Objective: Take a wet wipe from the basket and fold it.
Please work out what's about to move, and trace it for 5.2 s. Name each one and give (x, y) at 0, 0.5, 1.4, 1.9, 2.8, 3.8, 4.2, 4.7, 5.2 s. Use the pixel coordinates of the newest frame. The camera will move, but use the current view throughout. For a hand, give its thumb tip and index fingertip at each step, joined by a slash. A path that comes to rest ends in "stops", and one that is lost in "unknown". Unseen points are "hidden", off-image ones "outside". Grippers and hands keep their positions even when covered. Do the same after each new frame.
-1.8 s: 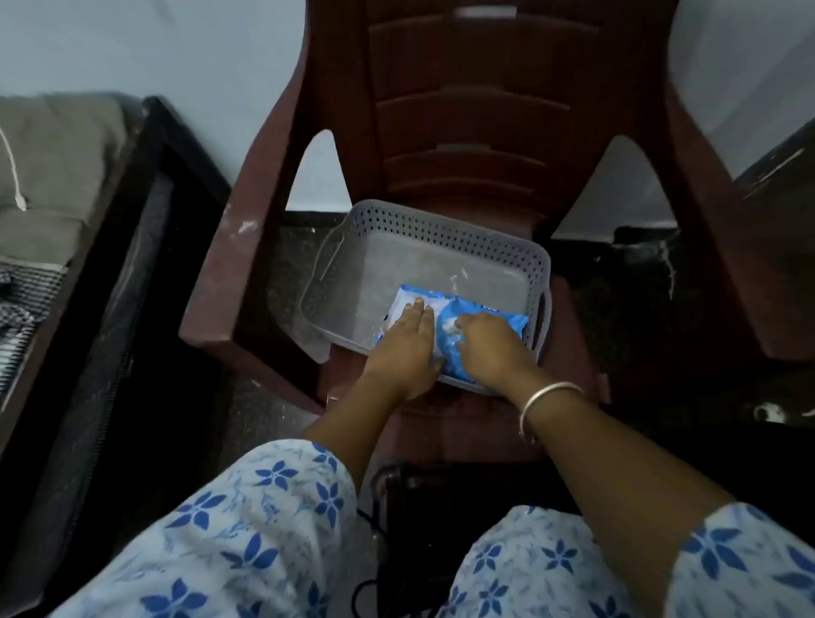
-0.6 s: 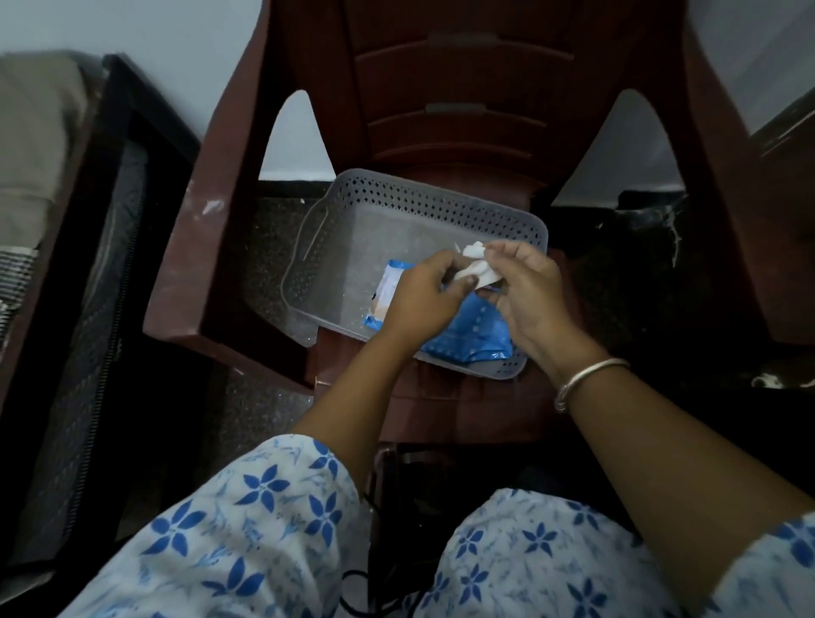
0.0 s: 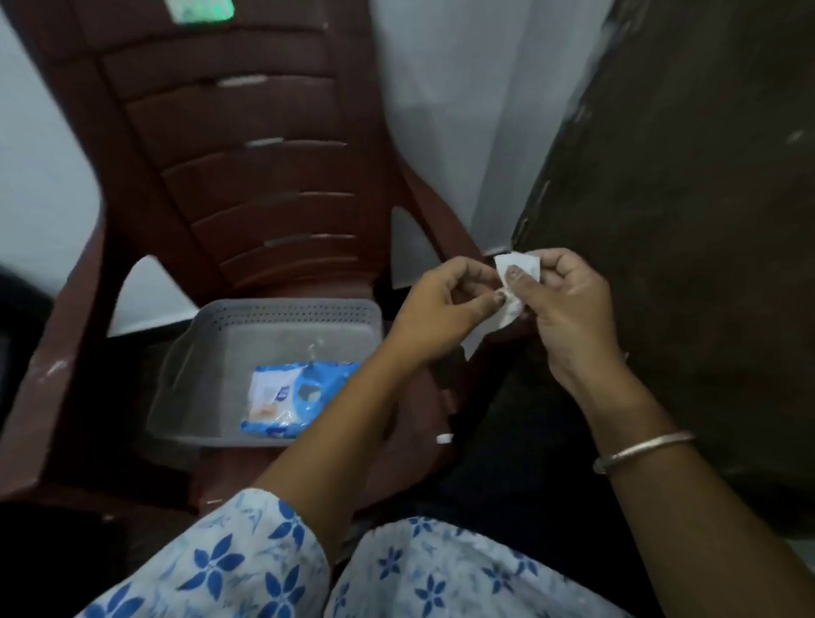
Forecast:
white wet wipe: (509, 292) outside outside outside outside outside outside outside hidden
left hand: (501, 297)/(498, 282) outside outside outside outside outside outside outside unknown
right hand: (506, 266)/(514, 260) outside outside outside outside outside outside outside unknown

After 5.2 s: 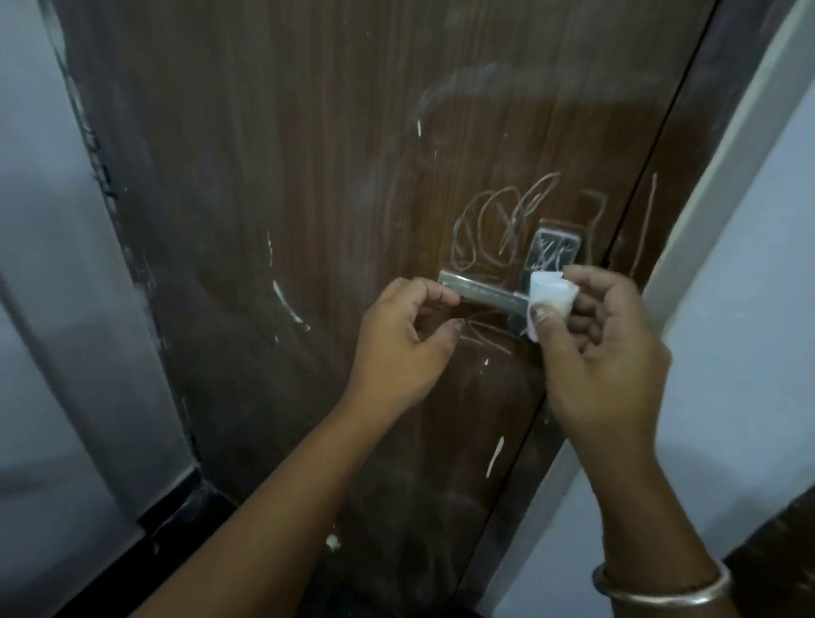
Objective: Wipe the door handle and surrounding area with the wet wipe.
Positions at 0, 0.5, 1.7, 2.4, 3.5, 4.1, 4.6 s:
white wet wipe: (550, 297) (564, 207) (548, 229) (576, 271) (555, 331) (506, 341) (499, 334)
left hand: (458, 324)/(463, 300) (480, 293)/(470, 248) (475, 304)/(462, 253) (466, 315)/(464, 257) (445, 328)/(462, 263) stops
right hand: (539, 304)/(556, 262) (597, 217)/(576, 201) (573, 234)/(558, 223) (580, 283)/(584, 254) (559, 332)/(564, 313) (501, 338)/(510, 333) (489, 333)/(490, 327)

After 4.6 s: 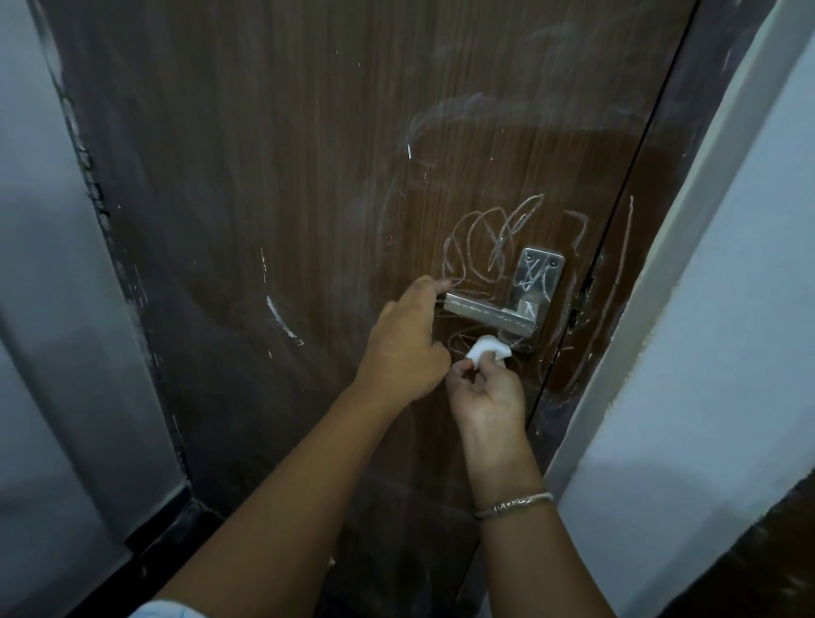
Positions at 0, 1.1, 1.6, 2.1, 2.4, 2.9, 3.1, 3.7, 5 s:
white wet wipe: (489, 349) (509, 267) (505, 249) (509, 272) (509, 265) (506, 286) (506, 285) (503, 303) (560, 284)
left hand: (436, 347)/(453, 282) (530, 278)/(521, 267) (514, 250)/(506, 234) (517, 270)/(516, 266) (514, 260)/(516, 258) (504, 282)/(508, 278) (502, 272)/(509, 270) (498, 291)/(488, 307) (506, 287)/(526, 251)
right hand: (479, 348)/(480, 342) (490, 323)/(521, 280) (536, 320)/(580, 300) (529, 337)/(572, 317) (524, 340)/(567, 321) (504, 358)/(537, 342) (493, 366)/(525, 351) (473, 322)/(466, 318) (546, 290)/(565, 269)

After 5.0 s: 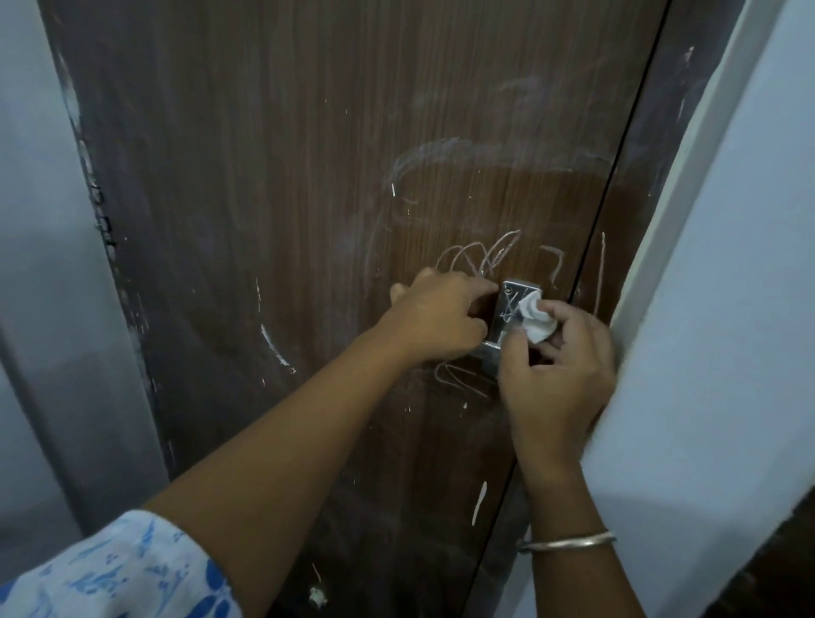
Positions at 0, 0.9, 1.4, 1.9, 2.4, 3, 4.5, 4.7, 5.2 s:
white wet wipe: (536, 316) (521, 293) (515, 292) (511, 295) (525, 308) (525, 329) (531, 326) (529, 346) (514, 364)
left hand: (485, 318)/(505, 283) (466, 329)/(487, 293) (462, 325)/(497, 289) (454, 327)/(497, 287) (460, 326)/(489, 289) (474, 334)/(486, 300) (455, 341)/(448, 293) (444, 346)/(437, 295) (434, 363)/(416, 303)
right hand: (522, 322)/(540, 302) (518, 306)/(514, 297) (507, 311)/(507, 303) (498, 315)/(499, 307) (530, 320)/(529, 313) (533, 319)/(530, 318) (535, 333)/(545, 321) (539, 341)/(547, 333) (526, 357)/(525, 348)

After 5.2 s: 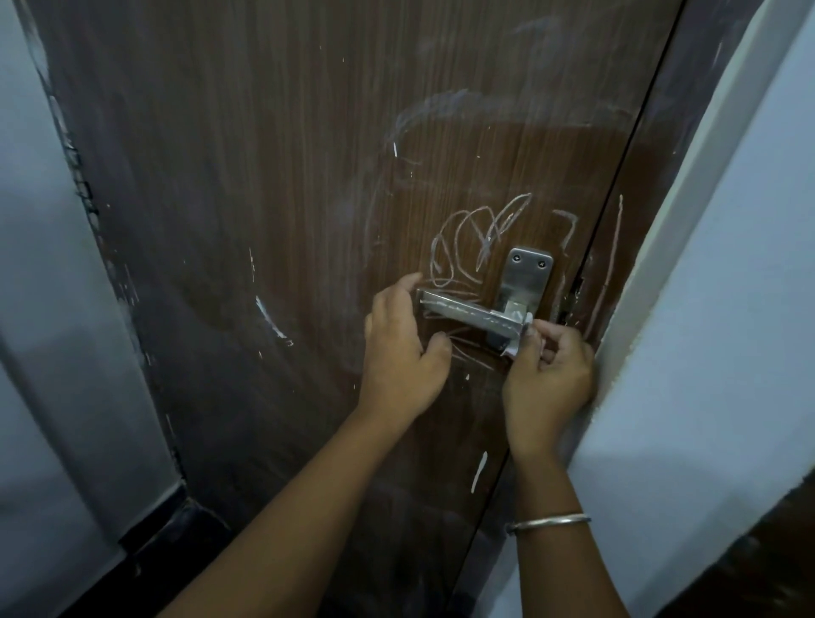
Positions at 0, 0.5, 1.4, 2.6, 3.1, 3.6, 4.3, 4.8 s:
white wet wipe: (521, 335) (485, 338) (501, 345) (534, 301) (503, 308) (510, 311) (524, 327) (520, 335)
left hand: (439, 335)/(420, 272) (441, 360)/(410, 293) (448, 378)/(420, 295) (448, 393)/(411, 304) (440, 369)/(400, 286) (448, 374)/(413, 287) (451, 372)/(415, 282) (456, 373)/(419, 284)
right hand: (534, 328)/(532, 319) (489, 332)/(511, 329) (511, 344)/(523, 347) (556, 310)/(556, 289) (531, 302)/(504, 289) (528, 317)/(507, 296) (538, 322)/(524, 308) (529, 335)/(530, 320)

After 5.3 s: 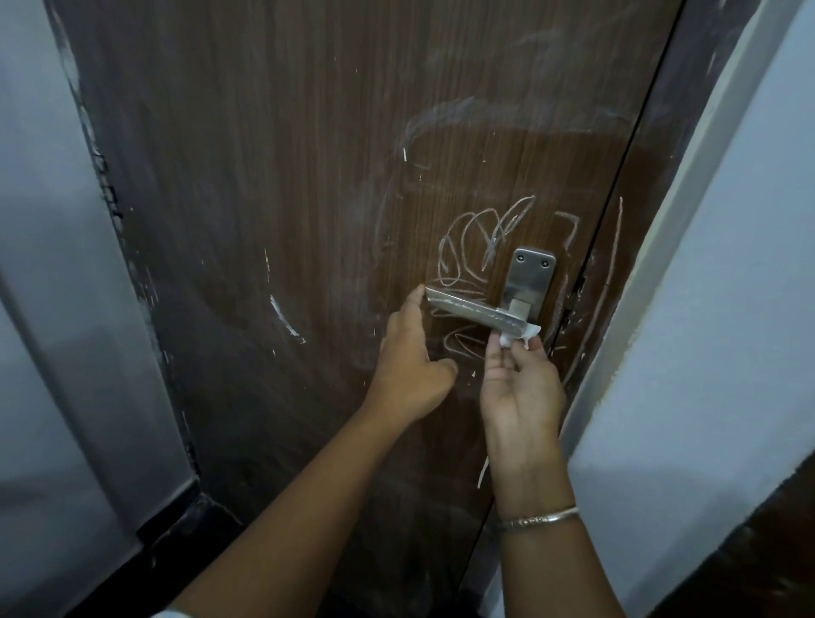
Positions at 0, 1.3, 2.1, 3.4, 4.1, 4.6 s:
white wet wipe: (521, 335) (510, 339) (516, 280) (499, 304) (500, 299) (503, 299)
right hand: (505, 336)/(521, 321) (506, 344)/(518, 328) (530, 270)/(527, 255) (498, 296)/(485, 310) (495, 296)/(485, 307) (499, 295)/(489, 304)

